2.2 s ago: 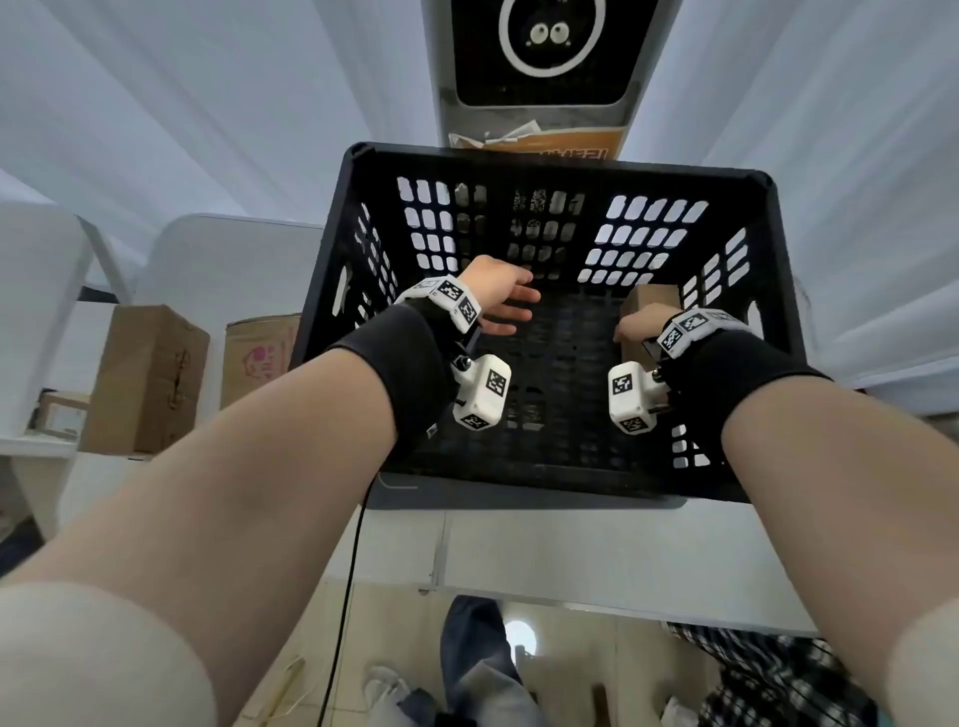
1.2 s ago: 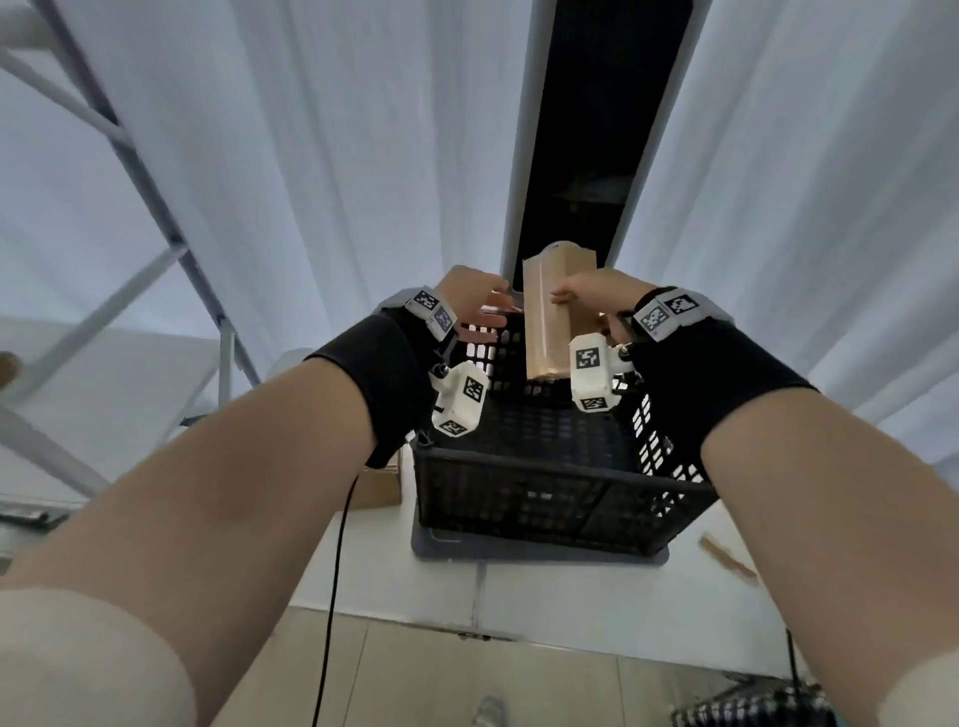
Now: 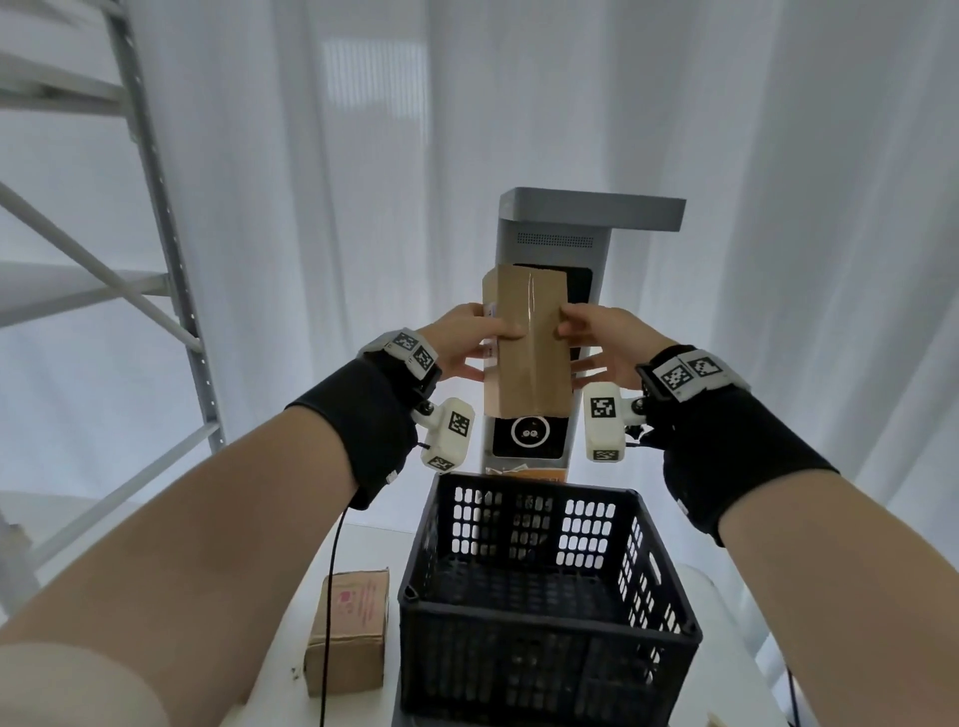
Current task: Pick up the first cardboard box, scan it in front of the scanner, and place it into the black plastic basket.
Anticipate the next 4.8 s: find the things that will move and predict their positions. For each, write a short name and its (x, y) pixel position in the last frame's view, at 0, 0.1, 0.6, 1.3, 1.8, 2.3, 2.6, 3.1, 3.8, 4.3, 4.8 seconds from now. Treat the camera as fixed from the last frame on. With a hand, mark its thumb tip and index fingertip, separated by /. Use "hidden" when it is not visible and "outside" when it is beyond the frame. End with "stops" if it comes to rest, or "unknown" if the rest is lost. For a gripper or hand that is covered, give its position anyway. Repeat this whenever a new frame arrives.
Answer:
small taped cardboard box with white label: (527, 340) (536, 340) (568, 326) (570, 327) (543, 341) (540, 380) (544, 410) (551, 442) (559, 518) (577, 563) (591, 577)
left hand: (524, 333)/(510, 324) (532, 334)/(514, 316) (572, 317)/(546, 301) (551, 320)/(551, 304) (545, 328)/(528, 332) (523, 363)/(503, 352) (522, 395)/(507, 387) (531, 424)/(527, 424) (545, 499)/(543, 506) (562, 535)/(560, 548) (583, 547)/(581, 566)
right hand: (559, 311)/(563, 340) (565, 314)/(566, 336) (596, 310)/(586, 325) (603, 277)/(570, 311) (551, 324)/(558, 318) (565, 358)/(557, 361) (566, 389)/(571, 390) (575, 426)/(568, 427) (573, 503)/(574, 509) (588, 543)/(590, 553) (610, 560)/(608, 567)

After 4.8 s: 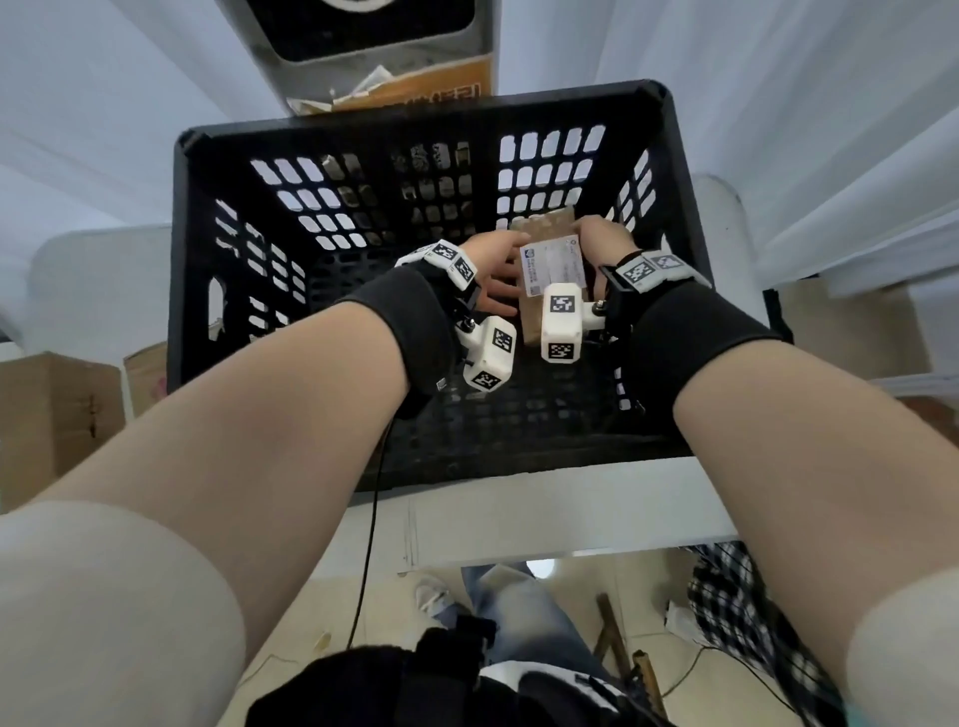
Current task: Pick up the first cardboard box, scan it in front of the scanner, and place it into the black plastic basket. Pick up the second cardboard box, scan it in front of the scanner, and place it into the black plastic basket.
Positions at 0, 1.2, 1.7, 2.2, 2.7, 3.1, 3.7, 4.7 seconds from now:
wide cardboard box with pink stamp: (147, 376) (147, 376) (147, 376) (147, 376) (149, 404) (72, 383) outside hidden
left hand: (536, 240)/(533, 263) (210, 244)/(260, 247) outside/(7, 284) (49, 357)/(77, 357) (116, 380)/(138, 389) (27, 338)/(67, 355) outside unknown
right hand: (586, 241)/(580, 245) (226, 254)/(246, 234) (3, 294)/outside (143, 356)/(168, 347) (213, 377)/(224, 372) (124, 337)/(150, 335) outside unknown

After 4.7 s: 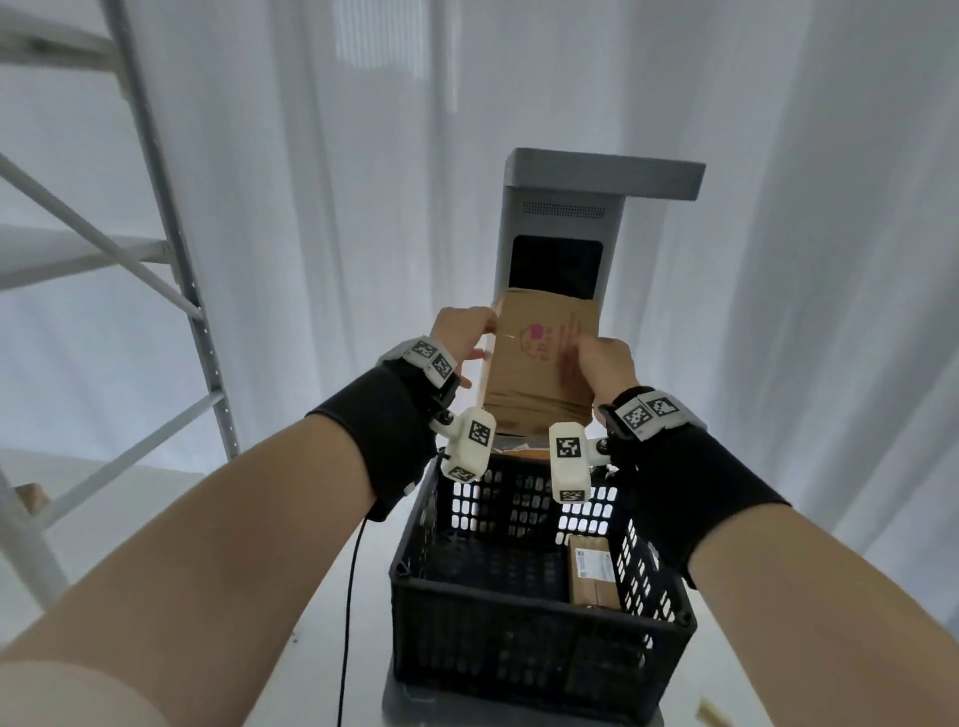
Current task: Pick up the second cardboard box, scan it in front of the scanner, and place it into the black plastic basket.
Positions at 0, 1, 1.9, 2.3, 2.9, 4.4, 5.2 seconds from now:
wide cardboard box with pink stamp: (541, 361) (570, 318) (543, 316) (559, 323) (557, 324) (534, 324) (509, 437)
left hand: (498, 329)/(507, 331) (540, 271)/(527, 291) (527, 269)/(503, 259) (504, 256)/(520, 268) (540, 277)/(510, 282) (494, 297)/(488, 289) (476, 421)/(479, 412)
right hand: (578, 344)/(573, 353) (637, 274)/(651, 288) (611, 295)/(611, 295) (635, 284)/(608, 288) (616, 285)/(594, 294) (613, 306)/(607, 308) (566, 424)/(563, 432)

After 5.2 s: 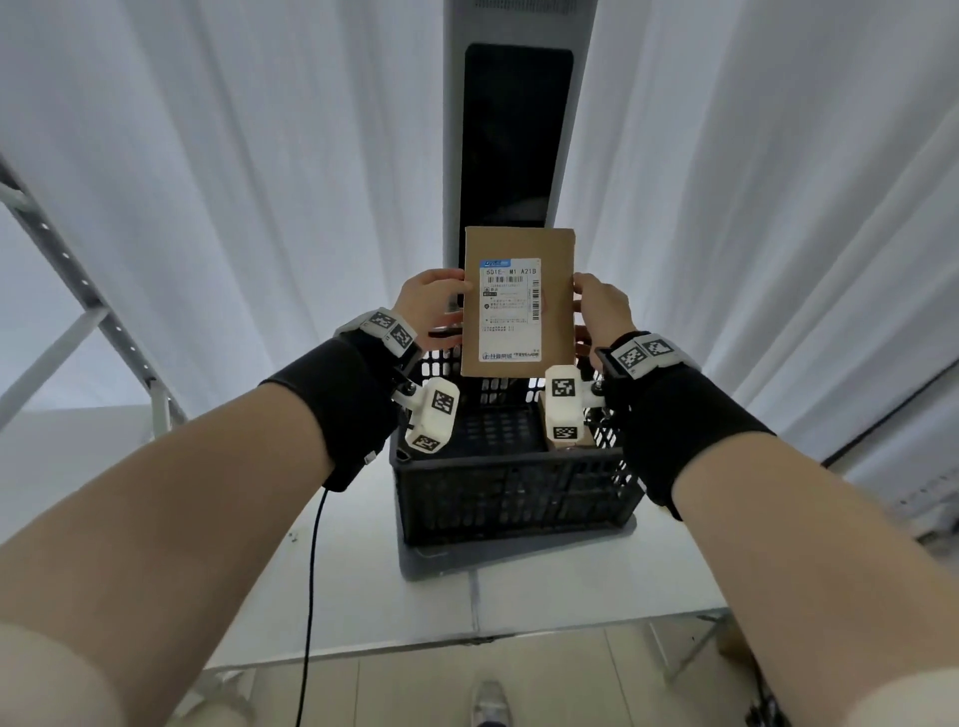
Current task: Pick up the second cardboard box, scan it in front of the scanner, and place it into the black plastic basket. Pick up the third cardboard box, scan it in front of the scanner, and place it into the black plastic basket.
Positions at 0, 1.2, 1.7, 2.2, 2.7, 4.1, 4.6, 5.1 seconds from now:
wide cardboard box with pink stamp: (517, 301) (502, 415) (506, 429) (509, 417) stops
narrow cardboard box with red-printed tape: hidden hidden hidden hidden hidden (234, 473) (282, 484) (309, 390)
right hand: (571, 279)/(561, 290) (528, 381)/(525, 386) (536, 397)/(537, 410) (539, 386)/(535, 386) (477, 343)/(472, 349) (302, 434)/(305, 443) (284, 448)/(291, 472) (311, 361)/(321, 377)

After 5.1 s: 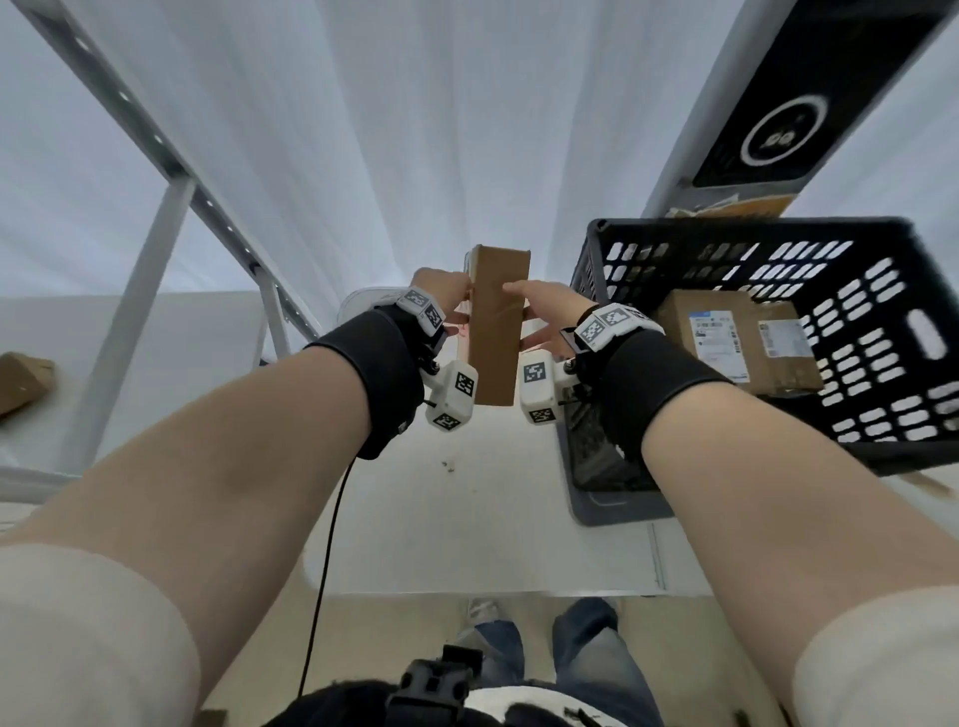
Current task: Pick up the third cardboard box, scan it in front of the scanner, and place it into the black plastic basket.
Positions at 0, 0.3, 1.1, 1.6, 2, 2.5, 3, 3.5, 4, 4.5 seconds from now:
narrow cardboard box with red-printed tape: (494, 325) (568, 245) outside outside hidden hidden hidden hidden hidden hidden
left hand: (470, 291)/(480, 294) (543, 196)/(546, 198) outside unknown
right hand: (500, 286)/(501, 302) (574, 222)/(578, 217) outside unknown

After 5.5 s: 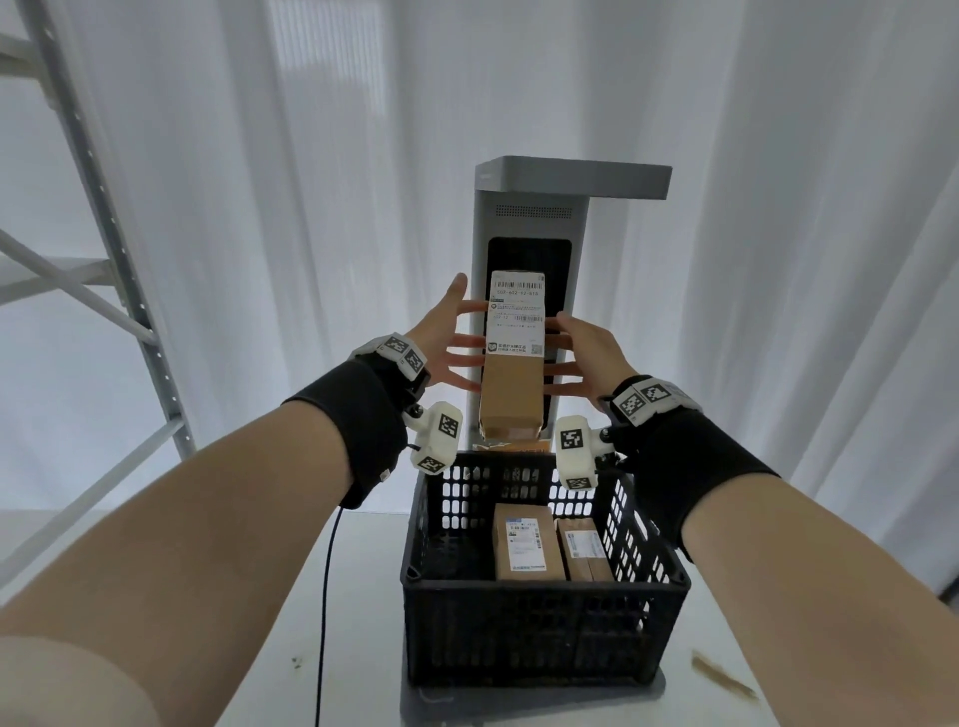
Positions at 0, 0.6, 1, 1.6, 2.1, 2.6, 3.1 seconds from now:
narrow cardboard box with red-printed tape: (514, 355) (475, 442) (465, 487) (468, 520) stops
left hand: (468, 274)/(491, 307) (443, 380)/(459, 405) (453, 436)/(459, 465) (465, 483)/(466, 507) (462, 494)/(465, 503) (462, 497)/(471, 510) (468, 476)/(467, 499)
right hand: (554, 314)/(536, 327) (508, 400)/(491, 420) (488, 450)/(476, 471) (472, 480)/(467, 510) (471, 496)/(468, 521) (473, 500)/(466, 521) (492, 487)/(494, 506)

